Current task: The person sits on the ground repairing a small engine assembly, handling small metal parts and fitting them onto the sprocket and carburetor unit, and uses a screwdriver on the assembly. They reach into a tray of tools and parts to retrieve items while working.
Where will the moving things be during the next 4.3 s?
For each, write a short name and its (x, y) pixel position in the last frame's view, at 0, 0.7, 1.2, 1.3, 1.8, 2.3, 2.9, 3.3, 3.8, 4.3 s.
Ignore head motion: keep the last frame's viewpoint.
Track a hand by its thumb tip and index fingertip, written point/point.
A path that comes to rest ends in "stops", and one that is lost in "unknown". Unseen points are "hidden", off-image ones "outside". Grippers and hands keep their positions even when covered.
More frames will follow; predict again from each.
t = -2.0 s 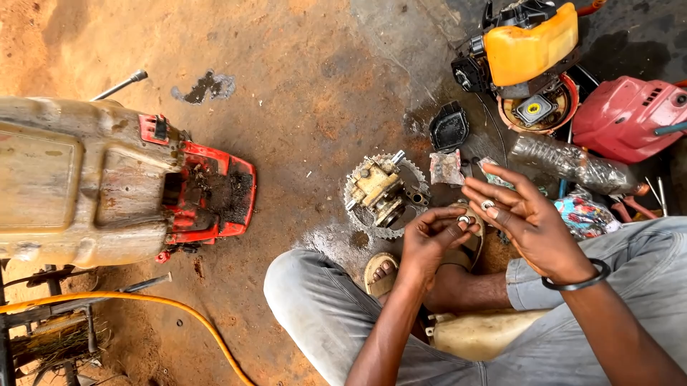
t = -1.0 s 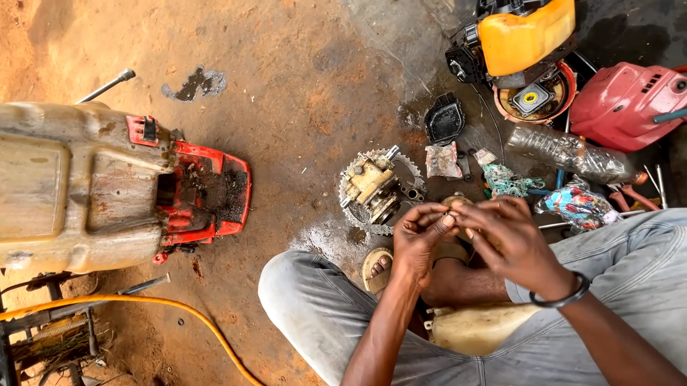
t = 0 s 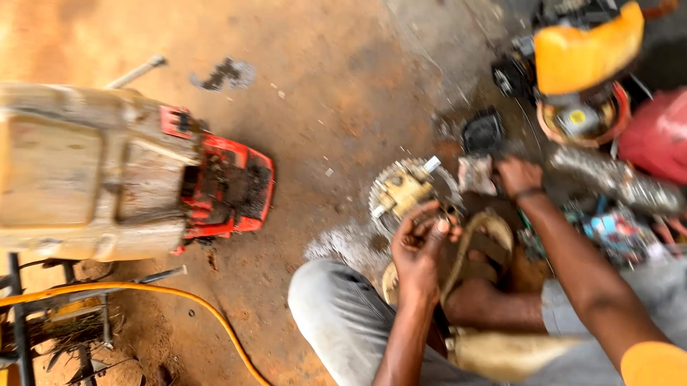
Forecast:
small round metal valve part: (451, 212) (458, 261) (496, 263) (493, 261) (501, 269) (499, 253) (490, 248) (502, 254) (495, 260) (492, 268)
left hand: (446, 223)/(436, 204) (468, 225)/(457, 200) (498, 244)/(484, 208) (493, 237)/(480, 204) (498, 240)/(496, 220) (491, 228)/(491, 217) (482, 232)/(483, 220) (495, 232)/(491, 223) (489, 234)/(489, 220) (491, 250)/(476, 222)
right hand: (495, 175)/(496, 169) (498, 199)/(493, 184) (510, 220)/(500, 208) (513, 223)/(502, 211) (510, 239)/(505, 224) (513, 223)/(511, 213) (504, 219)/(498, 203) (511, 225)/(502, 208) (503, 241)/(499, 230) (501, 257)/(492, 237)

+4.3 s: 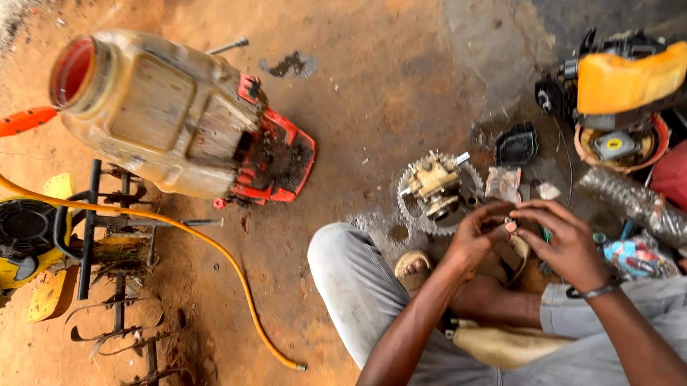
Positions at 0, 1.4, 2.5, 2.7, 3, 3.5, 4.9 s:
small round metal valve part: (509, 222) (479, 196) (468, 194) stops
brass pump assembly: (434, 183) (438, 164) (423, 168) (417, 166) (419, 163) (421, 165) (443, 165)
left hand: (512, 226)/(503, 205) (453, 195)/(446, 176) (403, 184)/(399, 170) (400, 185)/(391, 170) (406, 186)/(401, 173) (405, 193)/(404, 181) (527, 229)/(508, 189)
right hand: (519, 232)/(515, 212) (481, 203)/(478, 187) (506, 121)/(531, 91) (481, 143)/(503, 121) (493, 158)/(505, 141) (525, 176)/(528, 175) (530, 226)/(528, 188)

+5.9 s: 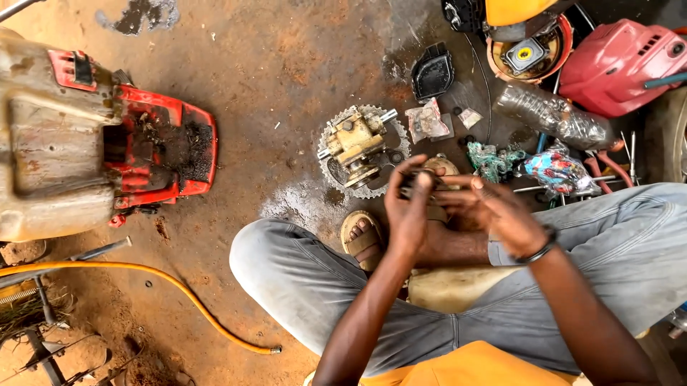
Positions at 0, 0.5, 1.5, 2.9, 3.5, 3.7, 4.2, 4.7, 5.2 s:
dark metal pump cylinder: (413, 184) (398, 173) (403, 184) (391, 187) (389, 185) (388, 171) (381, 160) (380, 176) (385, 164)
green-handled screwdriver: hidden hidden (484, 159) (430, 195) (429, 191) (469, 196) (599, 214) (407, 190) (596, 222)
teal tangled rag: (494, 162) (483, 162) hidden (509, 189) stops
small orange plastic tool: hidden hidden (485, 157) (473, 166) stops
left hand: (440, 182)/(428, 159) (423, 165)/(399, 140) (375, 161)/(412, 166) (363, 178)/(394, 161) (358, 175)/(386, 157) (358, 174)/(388, 155) (348, 175)/(379, 145) (341, 177)/(377, 149) (345, 175)/(378, 151)
right hand: (474, 181)/(447, 178) (485, 181)/(498, 180) (494, 186)/(506, 176) (477, 226)/(469, 219) (450, 226)/(448, 227) (448, 220)/(440, 219) (471, 224)/(467, 218) (440, 207)/(435, 198) (470, 196)/(461, 193)

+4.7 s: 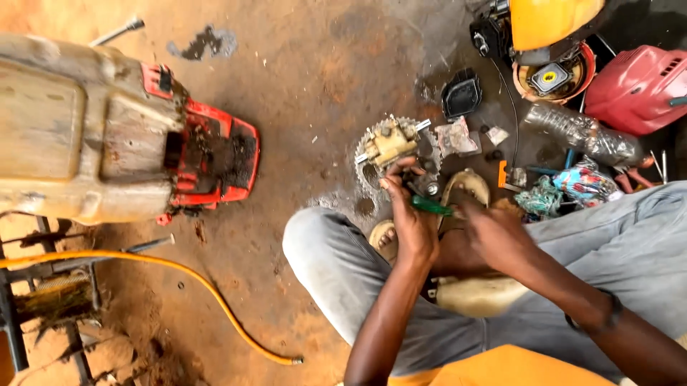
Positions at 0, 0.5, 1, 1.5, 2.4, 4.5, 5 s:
dark metal pump cylinder: (414, 186) (419, 176) (410, 182) (430, 181) (382, 188) (447, 199) hidden
green-handled screwdriver: (437, 208) (630, 242) (640, 170) (646, 215) (436, 136) (499, 106) hidden
left hand: (378, 184)/(412, 162) (382, 183)/(412, 165) (426, 184)/(400, 163) (420, 178)/(417, 153) (389, 174)/(379, 167) (444, 174)/(455, 179) (451, 154)/(450, 168)
right hand: (469, 225)/(464, 217) (499, 213)/(490, 210) (559, 197)/(552, 195) (555, 214)/(544, 214) (437, 172)/(449, 152) (494, 160)/(486, 154) (457, 138)/(456, 131)

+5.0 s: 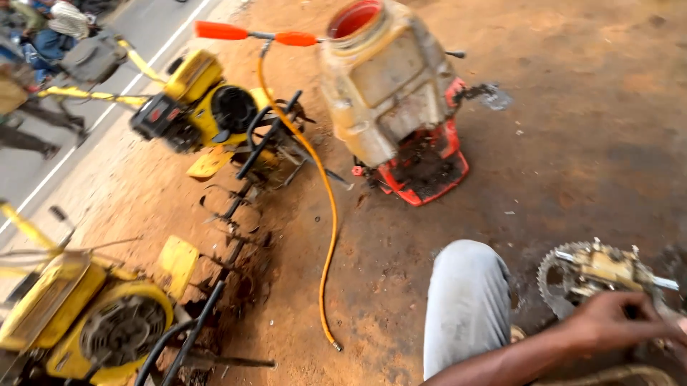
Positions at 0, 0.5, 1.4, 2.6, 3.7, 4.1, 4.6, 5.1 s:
dark metal pump cylinder: hidden hidden (608, 314) (634, 350) (628, 331) (642, 339) stops
green-handled screwdriver: hidden hidden outside (625, 324) (668, 333) outside hidden hidden
left hand: (664, 328)/(644, 339) (623, 313)/(618, 300) (576, 272)/(587, 300) (618, 332)/(625, 328) (610, 325)/(616, 316) (624, 329)/(629, 324) outside outside

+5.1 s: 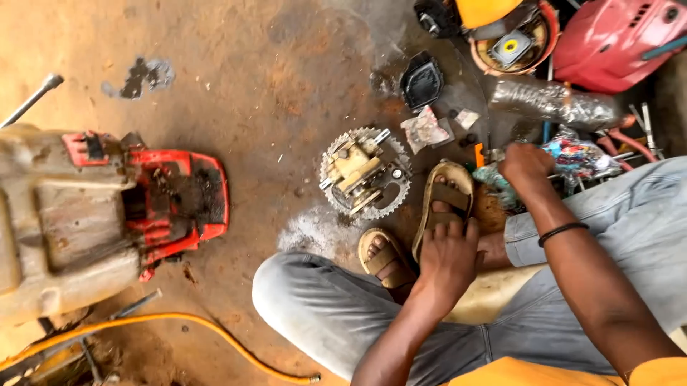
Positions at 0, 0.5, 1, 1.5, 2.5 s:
teal tangled rag: (496, 182) (500, 192) (498, 194) (470, 202) (470, 202)
left hand: (486, 257)/(475, 222) (491, 262)/(477, 228) (484, 262)/(470, 224) (359, 192)/(351, 179) (349, 188)/(352, 180)
right hand: (508, 169)/(515, 166) (506, 179)/(507, 174) (488, 182)/(503, 178) (423, 168)/(431, 144) (393, 202)/(404, 172)

